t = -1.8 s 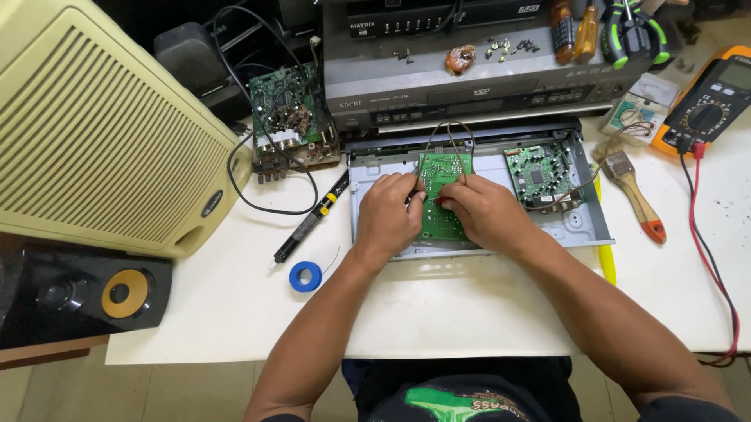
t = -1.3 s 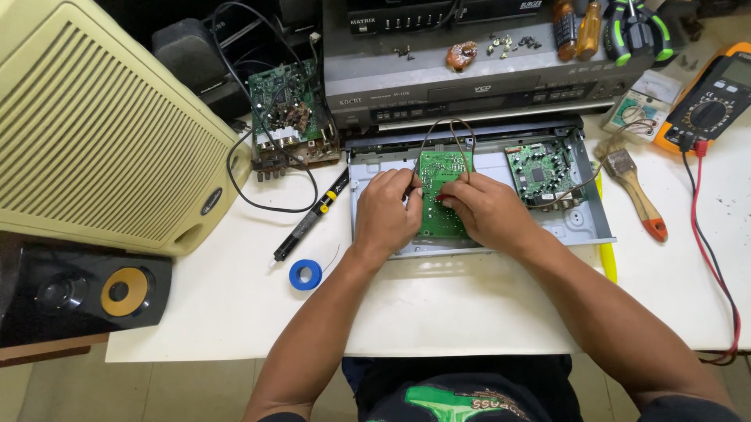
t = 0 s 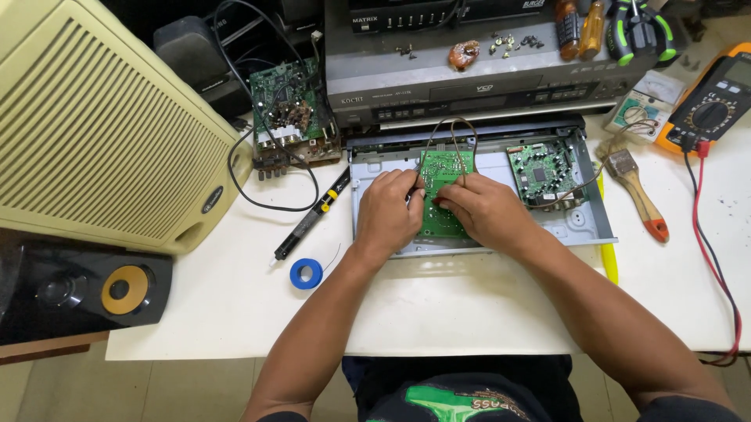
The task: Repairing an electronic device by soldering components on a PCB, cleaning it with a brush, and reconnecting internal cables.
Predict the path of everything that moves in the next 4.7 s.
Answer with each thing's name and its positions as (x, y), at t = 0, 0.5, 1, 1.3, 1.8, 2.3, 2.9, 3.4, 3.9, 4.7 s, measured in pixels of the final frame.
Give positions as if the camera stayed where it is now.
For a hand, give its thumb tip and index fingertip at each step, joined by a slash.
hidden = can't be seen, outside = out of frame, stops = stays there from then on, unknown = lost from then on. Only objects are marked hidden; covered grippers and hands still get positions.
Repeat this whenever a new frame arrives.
red test probe with brown lead: (442, 199) (442, 200) (448, 199) (446, 200) (446, 200) (449, 199) (448, 197) (453, 197) (452, 197) (460, 198)
left hand: (420, 192)/(421, 190) (420, 193)/(421, 190) (423, 192)/(426, 192) (423, 195)/(425, 195) (423, 196)/(425, 194) (428, 196)/(430, 196) (428, 197)/(431, 195) (433, 198)/(435, 195) stops
right hand: (443, 201)/(440, 193) (444, 201)/(440, 193) (449, 202)/(443, 197) (449, 203)/(444, 198) (448, 202)/(443, 196) (452, 203)/(445, 197) (451, 200)/(444, 195) (457, 199)/(449, 194) (456, 200)/(447, 194) (462, 197)/(453, 196)

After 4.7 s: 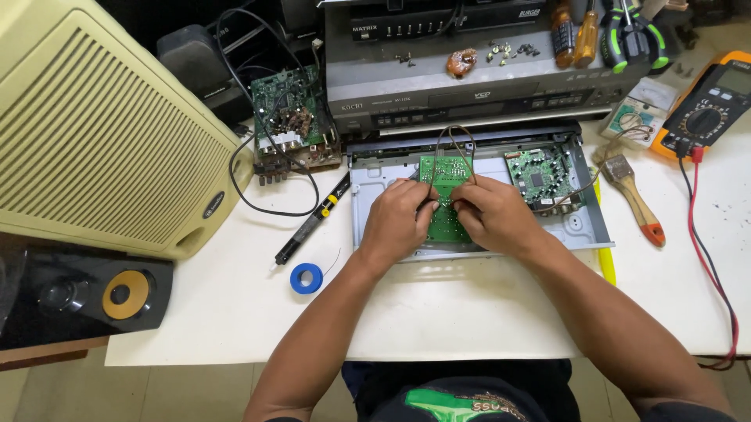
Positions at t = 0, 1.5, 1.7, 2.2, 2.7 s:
red test probe with brown lead: (459, 203) (473, 197) (478, 194) (471, 198) (468, 204)
right hand: (461, 202)/(452, 201) (469, 201)/(464, 192) (475, 199)/(468, 192) (469, 198)/(462, 194) (463, 205)/(461, 202)

